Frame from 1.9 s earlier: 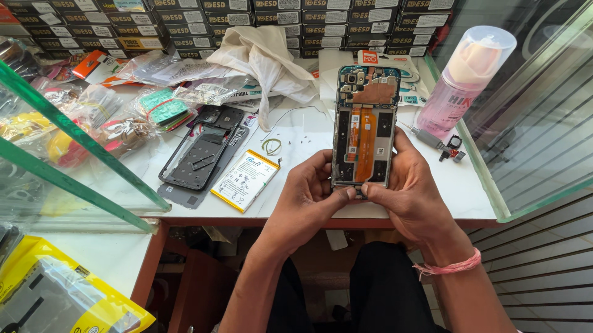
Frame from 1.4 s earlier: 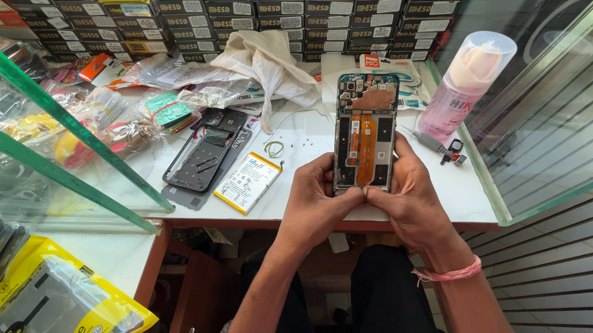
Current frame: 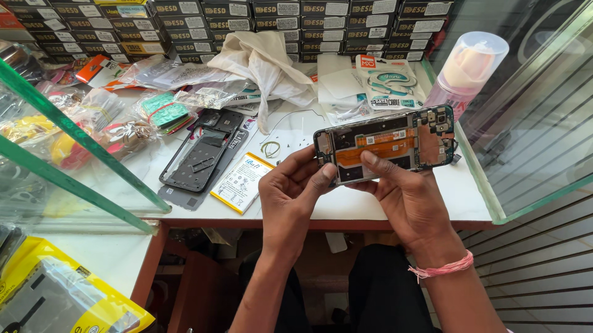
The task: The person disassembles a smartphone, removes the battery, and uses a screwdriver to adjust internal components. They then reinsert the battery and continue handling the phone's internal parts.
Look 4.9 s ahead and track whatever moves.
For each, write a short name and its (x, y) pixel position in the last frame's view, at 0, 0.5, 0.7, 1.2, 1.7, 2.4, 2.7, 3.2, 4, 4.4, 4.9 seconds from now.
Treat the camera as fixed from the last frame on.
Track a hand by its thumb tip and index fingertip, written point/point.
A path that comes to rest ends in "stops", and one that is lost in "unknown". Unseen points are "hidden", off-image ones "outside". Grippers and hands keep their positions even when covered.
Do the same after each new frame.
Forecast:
opened smartphone with exposed circuits: (385, 145) (364, 145) (369, 148) (369, 150) (369, 149) (369, 150) stops
left hand: (331, 171)/(324, 145) (309, 156)/(308, 138) (314, 159)/(317, 143) (317, 160)/(326, 149) (318, 159)/(332, 151) (316, 161)/(332, 151) (315, 158)/(332, 152) (323, 161)/(335, 153) (318, 163)/(333, 152) (320, 167)/(327, 156) (317, 165)/(326, 151)
right hand: (370, 158)/(370, 131) (386, 149)/(383, 122) (383, 151)/(381, 125) (384, 153)/(386, 122) (384, 151)/(386, 119) (383, 152)/(386, 121) (383, 152)/(387, 121) (388, 152)/(387, 121) (388, 155)/(391, 123) (386, 157)/(392, 123) (384, 158)/(394, 123)

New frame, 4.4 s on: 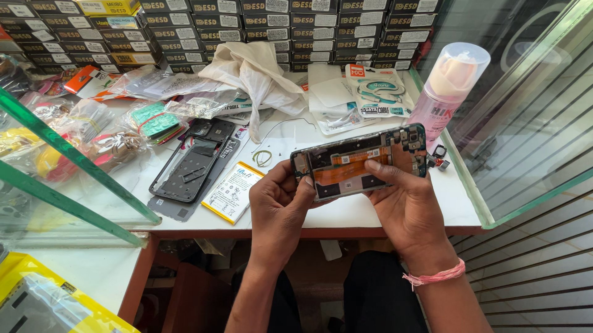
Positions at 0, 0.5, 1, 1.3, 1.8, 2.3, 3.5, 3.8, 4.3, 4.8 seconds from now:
opened smartphone with exposed circuits: (359, 163) (358, 163) (360, 149) (358, 163) (358, 168) (358, 172) (364, 198) (352, 206) (350, 208) (349, 211)
left hand: (310, 177)/(316, 165) (306, 175)/(316, 161) (315, 177)/(319, 164) (338, 192)/(332, 173) (345, 187)/(332, 191) (342, 178)/(341, 190) (337, 163)/(333, 174) (325, 151)/(336, 149) (323, 160)/(336, 156) (326, 163)/(335, 158)
right hand: (373, 166)/(379, 133) (372, 167)/(381, 133) (347, 177)/(361, 138) (354, 175)/(361, 139) (367, 164)/(362, 146) (366, 166)/(364, 142) (376, 158)/(353, 162) (354, 166)/(336, 171) (348, 175)/(334, 181) (347, 175)/(332, 188)

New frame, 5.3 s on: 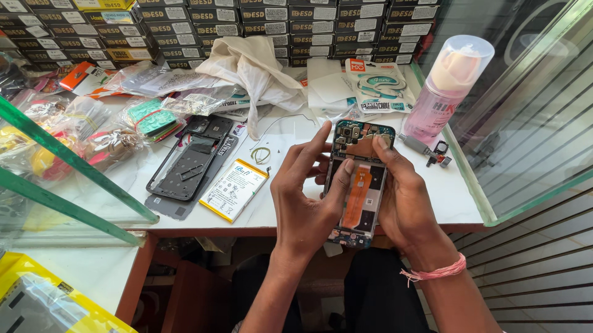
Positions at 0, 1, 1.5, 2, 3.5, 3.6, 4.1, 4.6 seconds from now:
opened smartphone with exposed circuits: (357, 183) (355, 209) (351, 217) (356, 198) (360, 201) (364, 204) (361, 203) (353, 200)
left hand: (351, 164)/(332, 123) (324, 155)/(338, 144) (334, 165)/(351, 156) (341, 179)/(332, 130) (333, 183)/(334, 149) (333, 184)/(333, 149) (343, 182)/(337, 139) (344, 171)/(346, 149)
right hand: (385, 142)/(356, 138) (369, 159)/(336, 178) (349, 168)/(341, 192) (378, 139)/(344, 144) (390, 136)/(335, 156) (389, 137)/(334, 159) (366, 157)/(342, 168) (365, 160)/(349, 155)

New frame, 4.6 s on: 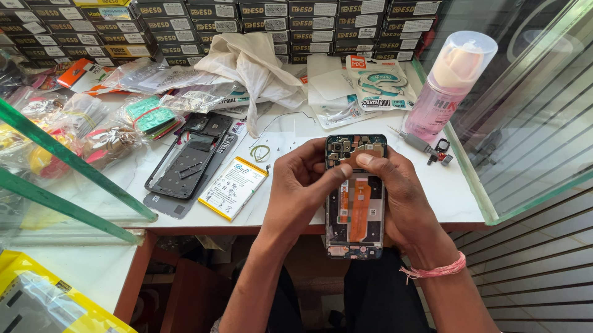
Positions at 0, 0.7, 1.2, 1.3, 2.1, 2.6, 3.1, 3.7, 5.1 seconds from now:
opened smartphone with exposed circuits: (355, 197) (353, 202) (353, 201) (352, 201) (343, 194) (345, 196) stops
left hand: (346, 168)/(348, 146) (341, 161)/(342, 151) (342, 164)/(347, 154) (346, 170)/(347, 153) (332, 168)/(332, 146) (336, 170)/(333, 147) (341, 176)/(333, 152) stops
right hand: (367, 156)/(351, 152) (357, 165)/(344, 163) (360, 162)/(348, 160) (362, 162)/(346, 162) (349, 176)/(338, 153) (351, 177)/(341, 155) (350, 177)/(338, 159) (349, 175)/(348, 154) (349, 174)/(345, 158)

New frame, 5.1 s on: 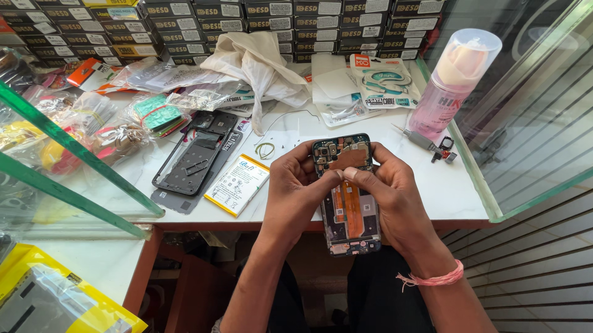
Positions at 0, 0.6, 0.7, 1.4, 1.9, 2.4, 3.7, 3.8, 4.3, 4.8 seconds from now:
left hand: (340, 173)/(338, 147) (338, 173)/(338, 146) (338, 169)/(338, 147) (341, 172)/(339, 143) (322, 150)/(341, 148) (327, 152)/(341, 149) (351, 168)/(349, 151) (357, 180)/(350, 150) (358, 190)/(349, 148) (351, 178)/(348, 143)
right hand: (351, 169)/(346, 154) (355, 169)/(347, 155) (357, 169)/(348, 156) (355, 166)/(348, 151) (363, 152)/(347, 155) (364, 151)/(346, 152) (358, 162)/(354, 147) (361, 158)/(355, 145) (356, 168)/(357, 139) (355, 170)/(355, 142)

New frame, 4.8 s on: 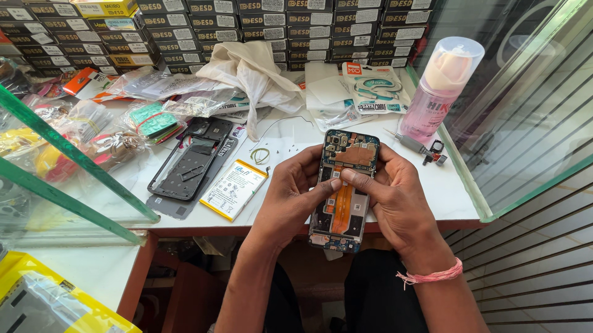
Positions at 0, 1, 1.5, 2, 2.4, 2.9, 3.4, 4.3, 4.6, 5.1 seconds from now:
opened smartphone with exposed circuits: (344, 191) (350, 181) (356, 177) stops
white phone battery with yellow edges: (234, 190) (234, 190) (236, 191) (235, 191) (235, 178) (226, 177) (338, 172) (353, 185) (351, 189) (354, 191)
left hand: (343, 182)/(340, 148) (246, 167)/(231, 148) (251, 201)/(216, 162) (249, 200)/(217, 169) (250, 195)/(221, 170) (219, 171)/(207, 161) (325, 171)/(312, 146) (349, 191)/(328, 157) (351, 201)/(335, 146) (352, 205)/(321, 138)
right hand: (346, 174)/(347, 147) (360, 153)/(356, 142) (361, 147)/(354, 129) (361, 149)/(354, 134) (361, 149)/(354, 135) (362, 147)/(351, 137) (390, 132)/(353, 134) (391, 129)/(349, 143) (390, 132)/(349, 141) (364, 171)/(349, 139)

